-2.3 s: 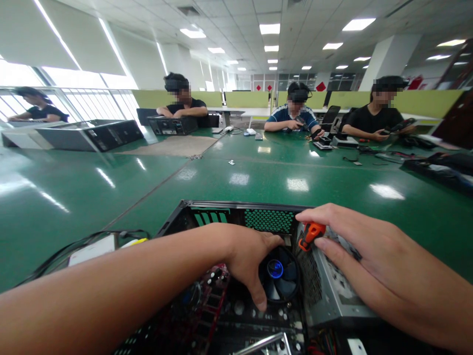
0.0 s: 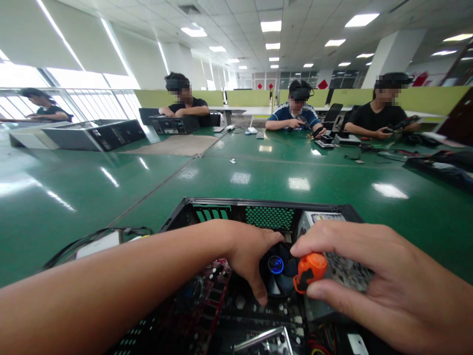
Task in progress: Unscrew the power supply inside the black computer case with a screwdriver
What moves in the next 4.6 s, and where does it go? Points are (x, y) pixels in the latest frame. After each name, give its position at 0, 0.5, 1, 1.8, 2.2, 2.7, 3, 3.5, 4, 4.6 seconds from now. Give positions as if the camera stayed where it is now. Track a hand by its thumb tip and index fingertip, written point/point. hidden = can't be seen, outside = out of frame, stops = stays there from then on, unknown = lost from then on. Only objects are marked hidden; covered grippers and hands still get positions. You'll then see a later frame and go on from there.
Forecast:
orange and black screwdriver: (308, 272) (301, 244) (301, 186) (311, 211) (315, 207) (326, 218) (334, 223) (315, 240) (300, 250) (309, 236)
left hand: (260, 308)/(287, 247) (262, 294)/(288, 238) (253, 261)/(278, 219) (263, 292)/(287, 230) (264, 291)/(289, 230) (275, 305)/(295, 237) (274, 309)/(303, 238) (263, 292)/(295, 235) (255, 293)/(290, 247) (260, 294)/(292, 247)
right hand: (317, 285)/(294, 266) (313, 248)/(280, 230) (310, 194)/(291, 178) (318, 215)/(297, 192) (321, 213)/(300, 195) (328, 226)/(313, 212) (339, 230)/(313, 211) (330, 242)/(303, 223) (312, 257)/(288, 238) (326, 242)/(299, 225)

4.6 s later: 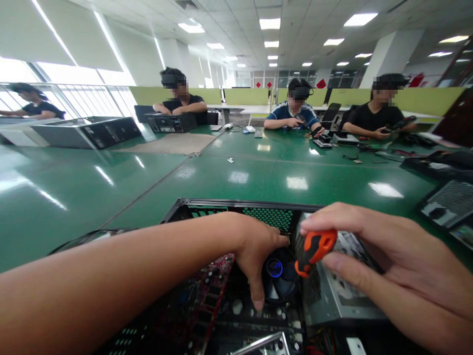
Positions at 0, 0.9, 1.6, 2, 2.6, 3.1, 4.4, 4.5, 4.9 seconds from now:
orange and black screwdriver: (314, 250) (304, 234) (315, 231) (315, 230) (308, 266) (308, 267) (320, 232) (319, 233) (312, 238)
left hand: (258, 310)/(292, 254) (249, 304)/(288, 244) (252, 303)/(290, 245) (253, 303)/(291, 244) (254, 307)/(288, 252) (254, 307)/(287, 252) (251, 306)/(288, 247) stops
right hand: (332, 257)/(302, 238) (319, 242)/(295, 226) (319, 239)/(305, 225) (327, 241)/(302, 218) (317, 267)/(286, 245) (315, 268)/(284, 244) (332, 239)/(310, 224) (329, 241)/(307, 226) (321, 244)/(293, 223)

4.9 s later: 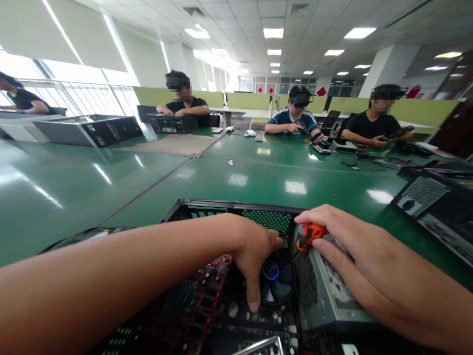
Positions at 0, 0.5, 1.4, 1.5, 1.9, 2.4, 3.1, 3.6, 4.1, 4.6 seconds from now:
orange and black screwdriver: (309, 236) (312, 236) (307, 235) (306, 236) (307, 239) (307, 263) (304, 267) (305, 273) (349, 233) (320, 226)
left hand: (249, 301)/(286, 246) (251, 303)/(287, 245) (252, 305)/(290, 247) (253, 308)/(292, 247) (254, 308)/(290, 248) (252, 304)/(287, 252) (253, 308)/(287, 252) (256, 309)/(289, 254) (261, 315)/(295, 252) (260, 306)/(294, 245)
right hand: (318, 241)/(292, 221) (318, 245)/(294, 220) (319, 244)/(290, 214) (319, 243)/(289, 217) (316, 247)/(292, 226) (321, 264)/(290, 239) (317, 273)/(290, 252) (322, 277)/(290, 254) (363, 237)/(338, 219) (328, 222)/(303, 214)

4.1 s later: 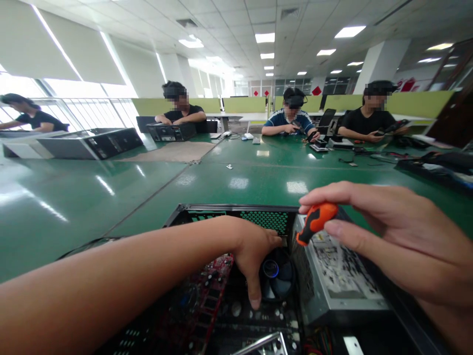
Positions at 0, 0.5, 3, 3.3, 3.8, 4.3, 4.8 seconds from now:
orange and black screwdriver: (314, 223) (297, 220) (279, 269) (280, 268) (279, 263) (288, 226) (286, 229)
left hand: (254, 303)/(287, 247) (254, 296)/(286, 242) (240, 302)/(276, 246) (243, 303)/(279, 251) (249, 311)/(277, 249) (240, 293)/(276, 245) (243, 296)/(281, 243)
right hand: (326, 226)/(303, 212) (304, 217)/(283, 211) (293, 264)/(273, 260) (294, 267)/(273, 264) (292, 266)/(266, 259) (302, 230)/(281, 221) (294, 229)/(271, 217)

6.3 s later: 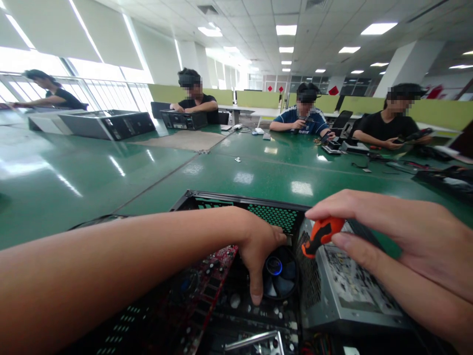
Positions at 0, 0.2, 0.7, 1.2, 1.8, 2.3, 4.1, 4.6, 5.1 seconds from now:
orange and black screwdriver: (321, 236) (309, 270) (305, 265) (308, 254) (312, 224) (311, 226) (314, 260) (311, 261) (310, 269)
left hand: (255, 293)/(292, 245) (253, 298)/(284, 267) (255, 301)/(287, 265) (256, 293)/(289, 251) (255, 297)/(293, 242) (256, 297)/(293, 242) (257, 297)/(288, 261) (260, 295)/(290, 259) (262, 300)/(296, 265)
right hand: (338, 239)/(305, 225) (327, 268)/(297, 264) (325, 272)/(291, 263) (327, 257)/(295, 240) (321, 226)/(295, 208) (318, 225)/(293, 210) (328, 268)/(300, 256) (324, 268)/(301, 264) (322, 275)/(291, 259)

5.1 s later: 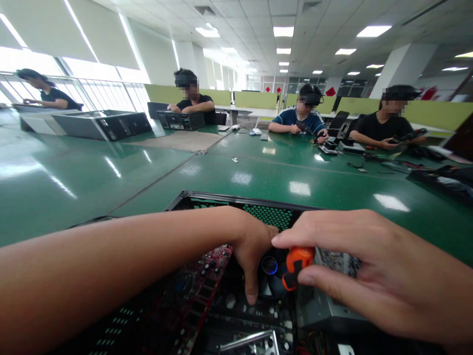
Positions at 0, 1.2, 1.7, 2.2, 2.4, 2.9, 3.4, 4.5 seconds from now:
orange and black screwdriver: (296, 267) (302, 225) (305, 227) (303, 230) (305, 226) (305, 223) (295, 261) (303, 274)
left hand: (253, 300)/(289, 264) (248, 294)/(287, 242) (252, 296)/(288, 243) (249, 296)/(288, 243) (249, 296)/(287, 242) (249, 296)/(286, 242) (245, 300)/(278, 262) (248, 297)/(284, 253)
right hand: (307, 273)/(277, 258) (309, 224)/(287, 214) (307, 229)/(296, 219) (306, 234)/(294, 224) (310, 226)/(291, 219) (315, 228)/(289, 211) (307, 257)/(277, 256) (308, 283)/(305, 278)

